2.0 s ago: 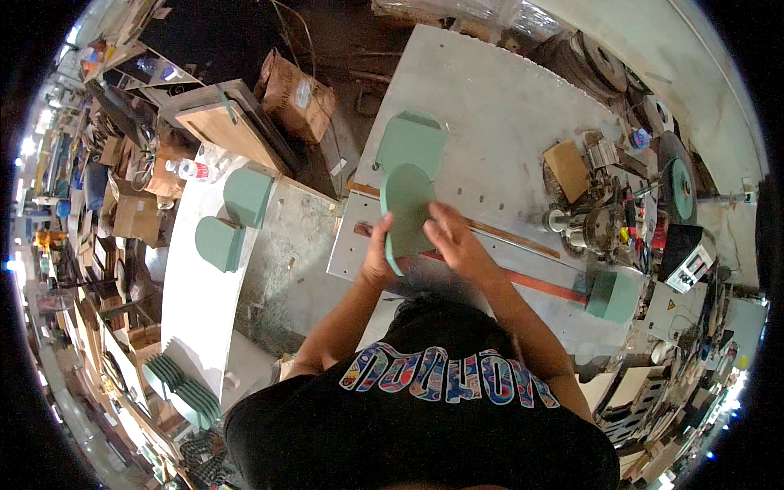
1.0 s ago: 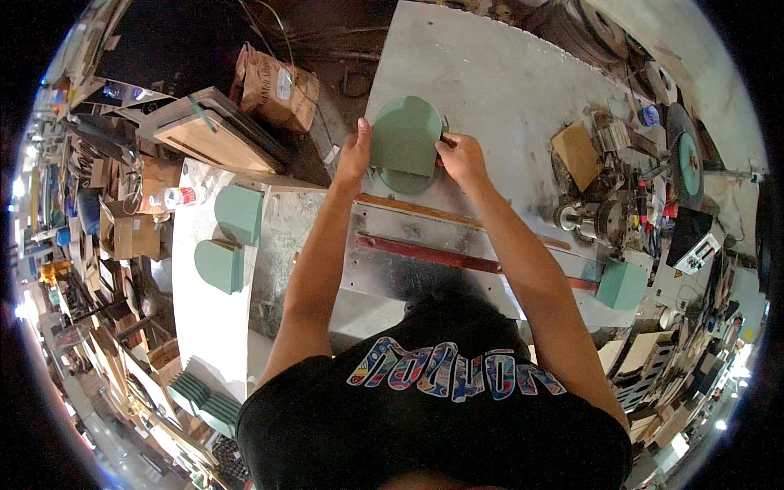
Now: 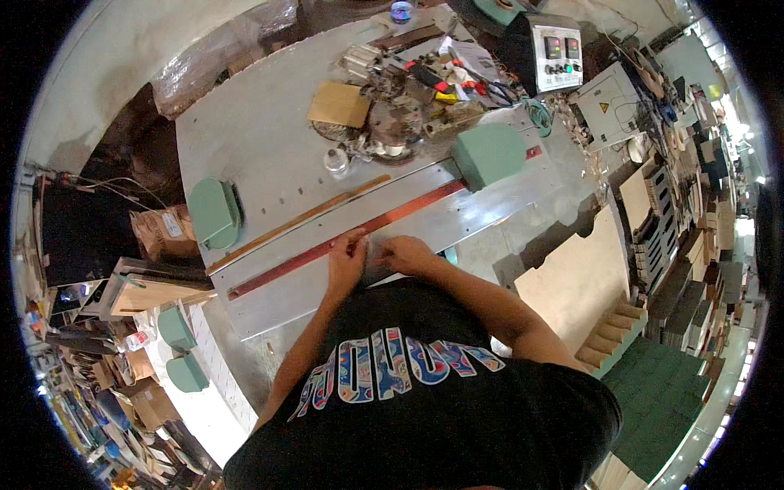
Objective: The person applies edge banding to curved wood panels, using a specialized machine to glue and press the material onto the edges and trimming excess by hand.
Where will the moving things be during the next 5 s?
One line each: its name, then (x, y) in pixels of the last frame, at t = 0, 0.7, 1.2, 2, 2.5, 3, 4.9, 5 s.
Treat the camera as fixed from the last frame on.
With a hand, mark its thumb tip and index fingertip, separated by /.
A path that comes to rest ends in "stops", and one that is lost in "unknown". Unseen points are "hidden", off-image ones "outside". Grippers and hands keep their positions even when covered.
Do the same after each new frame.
green arch-shaped wood panel: (495, 152) (491, 150) (452, 196) (394, 206) (394, 204) (393, 201) (390, 196) (389, 196)
left hand: (361, 240)/(358, 229) (462, 151)/(438, 134) (414, 206)/(398, 194) (368, 222)/(358, 201) (375, 222)/(355, 196) (367, 217)/(343, 198) (374, 222)/(350, 201) (371, 220)/(349, 202)
right hand: (378, 262)/(385, 258) (493, 232)/(494, 233) (489, 204)/(487, 205) (409, 241)/(416, 191) (412, 237)/(421, 189) (412, 233)/(424, 185) (400, 225)/(411, 184) (399, 226)/(409, 184)

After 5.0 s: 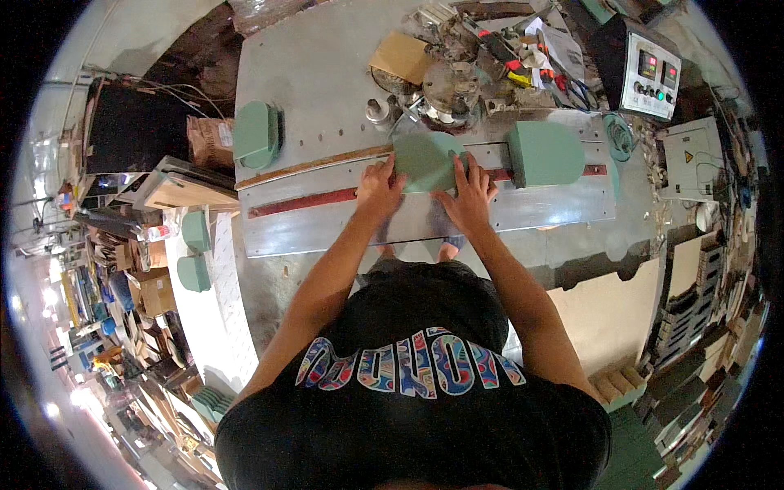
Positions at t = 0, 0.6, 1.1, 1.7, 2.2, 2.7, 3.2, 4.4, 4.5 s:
green arch-shaped wood panel: (429, 163) (384, 160) (355, 156) (341, 144) (342, 127) (340, 112) (322, 103) (308, 202) (309, 165)
left hand: (408, 181)/(392, 157) (368, 167)/(365, 140) (338, 179)/(348, 137) (334, 181)/(338, 131) (350, 174)/(335, 127) (368, 153)/(330, 127) (353, 129)/(321, 129) (338, 187)/(333, 161) (342, 202)/(330, 168)
right hand: (434, 197)/(457, 158) (401, 196)/(422, 157) (389, 193)/(399, 152) (382, 175)/(421, 142) (400, 160)/(421, 137) (367, 179)/(385, 146) (344, 102)/(375, 77) (258, 136)/(296, 125) (249, 194)/(283, 168)

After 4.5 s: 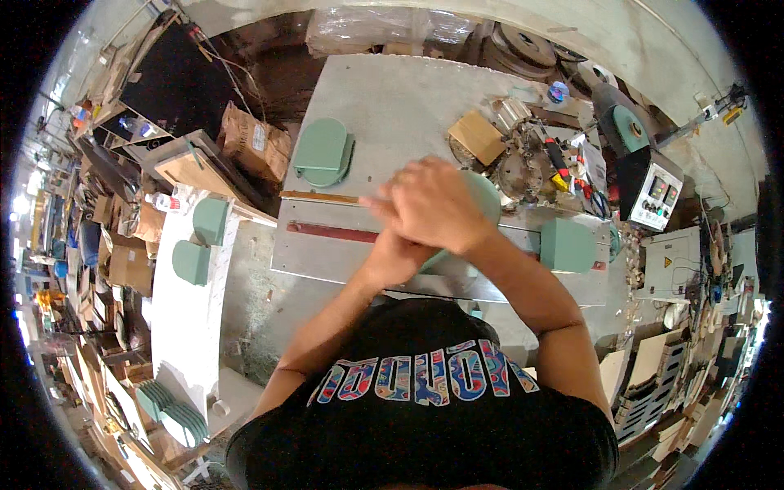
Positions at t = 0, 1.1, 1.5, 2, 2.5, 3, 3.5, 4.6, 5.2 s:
green arch-shaped wood panel: (470, 208) (344, 174) (323, 152) stops
green arch-shaped wood panel: (573, 245) (573, 245) (573, 245) (573, 245) (573, 245) (571, 246) (542, 251) (472, 242) (473, 248)
left hand: (442, 246)/(439, 214) (331, 206)/(335, 206) (313, 181)/(318, 184) (314, 184)/(320, 186) (361, 220)/(364, 218) (502, 267)/(501, 262) (522, 277)/(515, 249) (466, 178)/(467, 173) (482, 184)/(485, 173)
right hand: (369, 207)/(398, 196) (383, 176)/(386, 172) (360, 157)/(366, 156) (364, 159)/(368, 160) (411, 228)/(410, 230) (567, 243)/(574, 236) (553, 264)/(560, 251) (489, 258)/(506, 241) (493, 262)/(507, 246)

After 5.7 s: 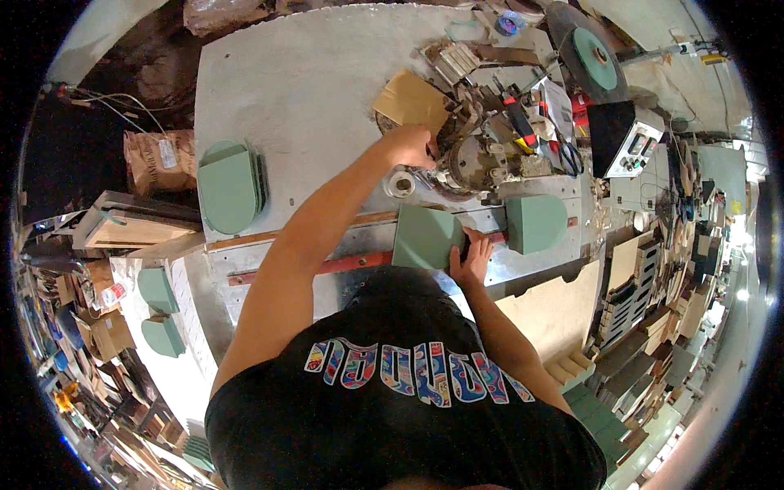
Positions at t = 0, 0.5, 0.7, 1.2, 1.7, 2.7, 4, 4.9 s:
green arch-shaped wood panel: (429, 238) (431, 239) (429, 238) (428, 237) (427, 235) (426, 231) (438, 233) (446, 239)
left hand: (429, 168)/(429, 152) (437, 170)/(426, 154) (434, 158)/(429, 150) (327, 16)/(332, 19) (268, 10)/(259, 22) (396, 238)/(382, 222) (413, 176)/(420, 177) (418, 176)/(419, 181)

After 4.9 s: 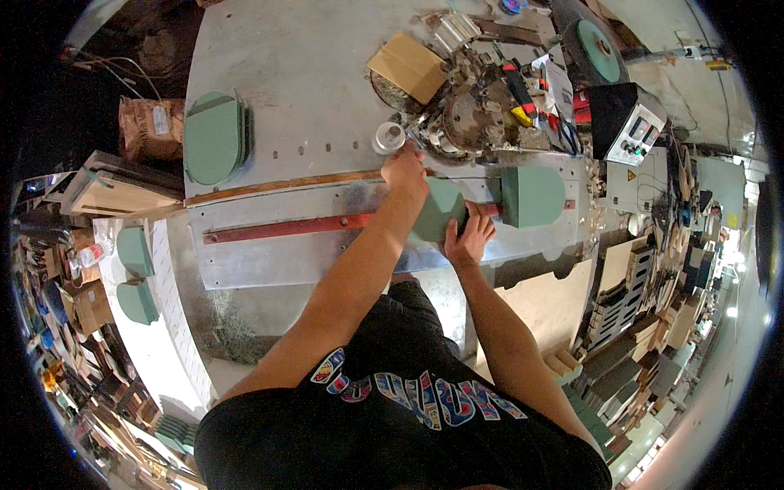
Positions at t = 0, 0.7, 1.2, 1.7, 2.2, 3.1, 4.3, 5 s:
green arch-shaped wood panel: (436, 209) (424, 208) (424, 210) (426, 209) (433, 211) (431, 198) (426, 191) (409, 180)
left hand: (410, 141)/(411, 146) (353, 144)/(355, 144) (404, 142)/(406, 148) (397, 139)/(404, 140) (421, 169)/(426, 180) (409, 237)/(402, 189) (408, 225)/(388, 174) (384, 198)/(363, 169)
right hand: (451, 221)/(470, 202) (448, 222)/(467, 202) (447, 223)/(466, 203) (446, 220)/(466, 202) (449, 223)/(468, 203) (444, 220)/(471, 195) (422, 225)/(455, 190) (412, 215)/(439, 177)

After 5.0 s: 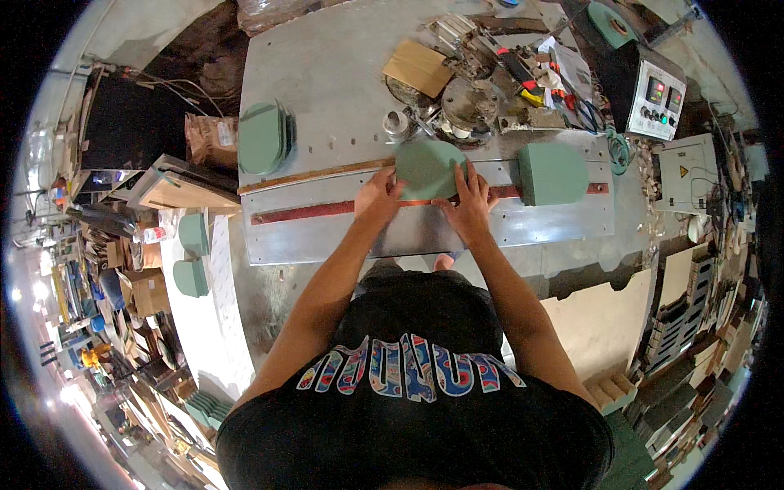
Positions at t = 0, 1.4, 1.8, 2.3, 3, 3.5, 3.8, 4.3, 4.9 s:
green arch-shaped wood panel: (430, 170) (370, 168) (367, 157) (370, 138) (356, 111) (331, 175) (428, 202) (509, 250) (527, 250)
left hand: (407, 188)/(389, 164) (340, 194)/(346, 143) (345, 190)/(341, 139) (362, 175)/(339, 133) (367, 143)/(335, 131) (316, 199)/(317, 184) (390, 191)/(398, 185) (418, 132)/(428, 137) (409, 124)/(412, 130)
right hand: (435, 203)/(457, 166) (391, 189)/(422, 153) (396, 175)/(424, 143) (404, 169)/(426, 150) (352, 112)/(384, 88) (339, 153)/(352, 148) (446, 196)/(450, 187) (545, 248)/(531, 229) (565, 250)/(549, 231)

